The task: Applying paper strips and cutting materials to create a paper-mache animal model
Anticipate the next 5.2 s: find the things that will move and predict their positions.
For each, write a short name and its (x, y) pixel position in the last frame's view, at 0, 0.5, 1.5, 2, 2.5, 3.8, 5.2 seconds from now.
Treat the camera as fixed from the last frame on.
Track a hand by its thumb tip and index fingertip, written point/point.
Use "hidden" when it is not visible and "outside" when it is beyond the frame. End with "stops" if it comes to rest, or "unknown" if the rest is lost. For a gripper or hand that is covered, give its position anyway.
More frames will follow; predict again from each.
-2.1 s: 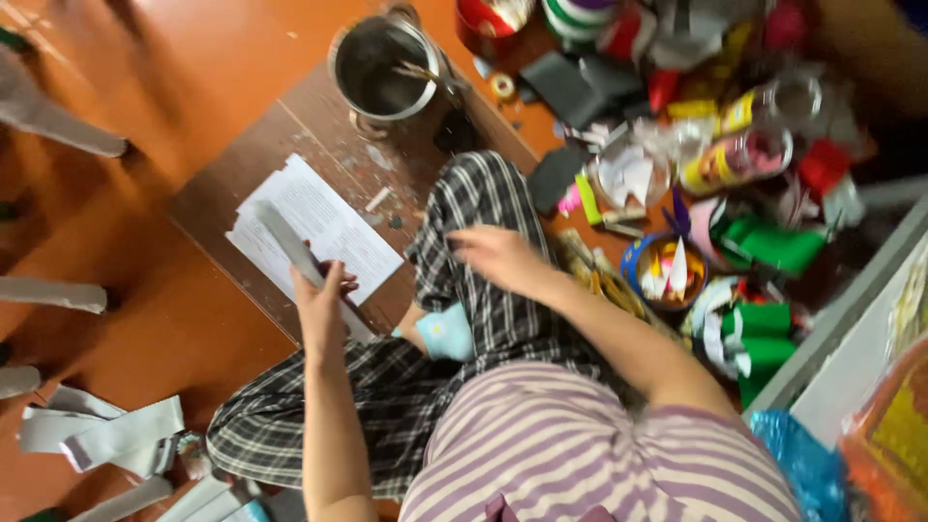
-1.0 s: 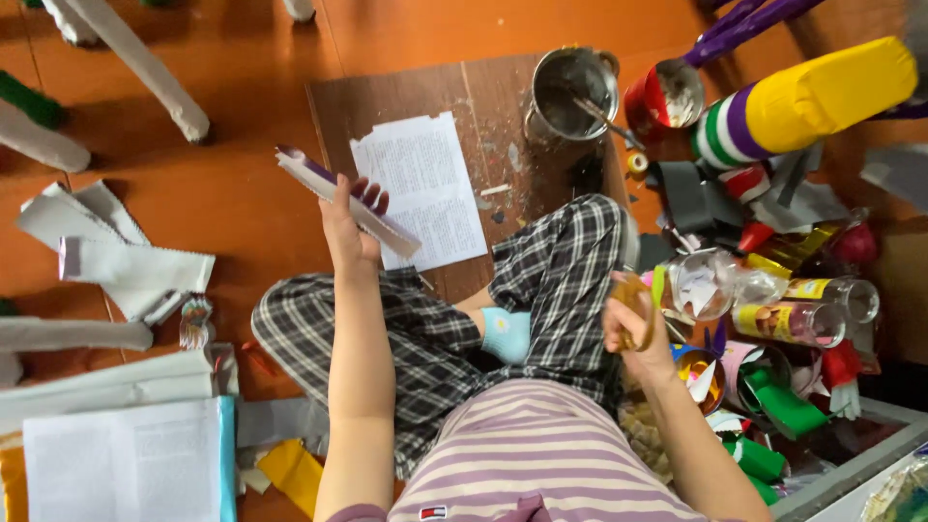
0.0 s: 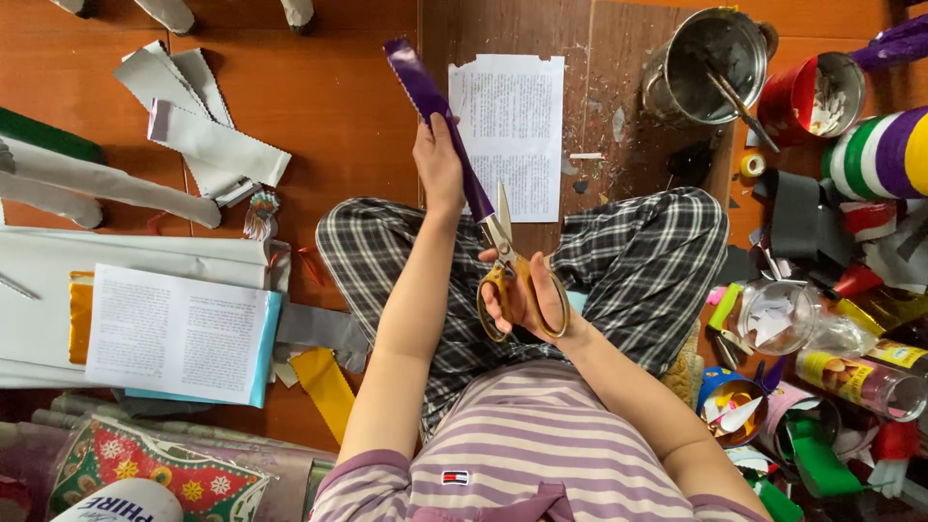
purple paper strip with white backing: (442, 130) (445, 126) (474, 137) (482, 157) (503, 163) (531, 223) (536, 233)
gold-handled scissors: (512, 268) (515, 265) (520, 248) (521, 249) (535, 238) (566, 234) (617, 215)
left hand: (431, 114)/(451, 119) (430, 111)/(453, 125) (467, 130)/(481, 163) (458, 120)/(476, 150) (490, 139)/(499, 167) (534, 172)/(531, 184) (565, 207)/(569, 205)
right hand: (541, 250)/(481, 254) (526, 249)/(492, 261) (526, 233)/(493, 253) (518, 242)/(496, 242) (542, 221)/(501, 254) (564, 216)/(541, 240) (573, 213)/(597, 174)

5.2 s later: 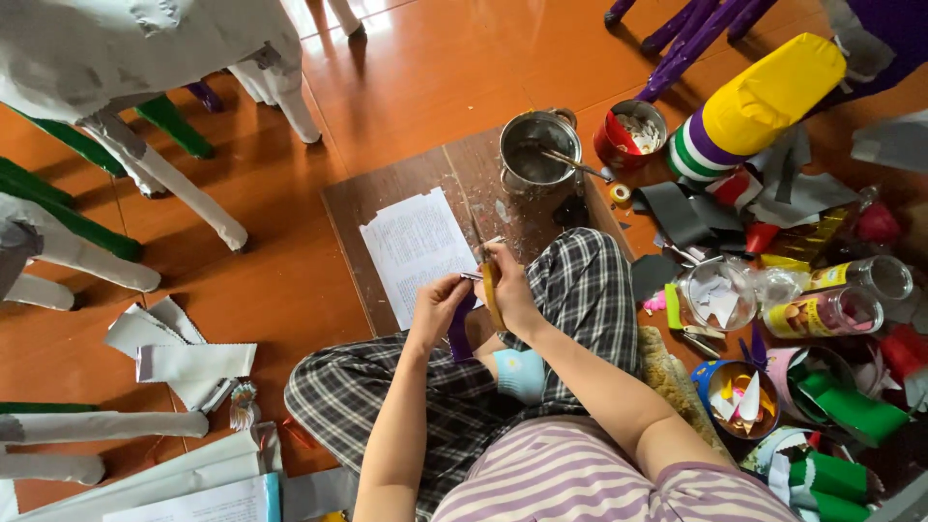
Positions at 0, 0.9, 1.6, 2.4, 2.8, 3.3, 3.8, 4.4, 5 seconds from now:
purple paper strip with white backing: (460, 313) (361, 261) (368, 262) (393, 274) (401, 284) (413, 292) (419, 290) (434, 296) (411, 249)
gold-handled scissors: (486, 270) (468, 325) (453, 329) (458, 334) (453, 328) (455, 328) (453, 321) (456, 313) (444, 252)
left hand: (471, 284)/(475, 281) (364, 261)/(374, 250) (367, 262)/(379, 251) (378, 262)/(387, 256) (381, 262)/(390, 256) (383, 263)/(389, 256) (389, 263)/(403, 279) (406, 261)/(416, 272) (424, 272)/(431, 274)
right hand: (477, 285)/(477, 250) (458, 340)/(454, 324) (438, 339)/(444, 335) (435, 335)/(440, 330) (439, 331)/(441, 326) (435, 335)/(440, 330) (430, 324)/(439, 323) (433, 315)/(445, 317) (430, 255)/(434, 261)

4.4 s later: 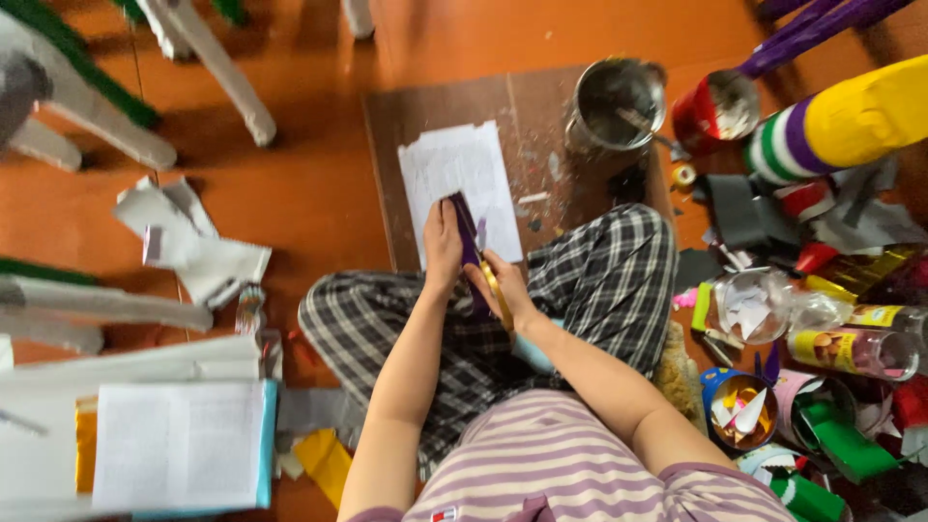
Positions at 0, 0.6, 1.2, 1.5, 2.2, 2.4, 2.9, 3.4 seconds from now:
purple paper strip with white backing: (468, 246) (457, 192) (419, 205) (423, 207) (438, 222) (427, 222) (418, 208) (430, 214)
gold-handled scissors: (487, 270) (493, 204) (478, 280) (475, 277) stops
left hand: (447, 203)/(454, 217) (466, 220)/(472, 224) (405, 189)/(417, 187) (410, 190)/(424, 189) (411, 195)/(434, 202) (395, 190)/(418, 196) (399, 193)/(419, 196) (408, 194)/(428, 198)
right hand: (464, 267)/(475, 271) (479, 204)/(480, 211) (464, 270)/(467, 272) (458, 284)/(457, 271) (444, 278)/(453, 274) (453, 288)/(463, 284) stops

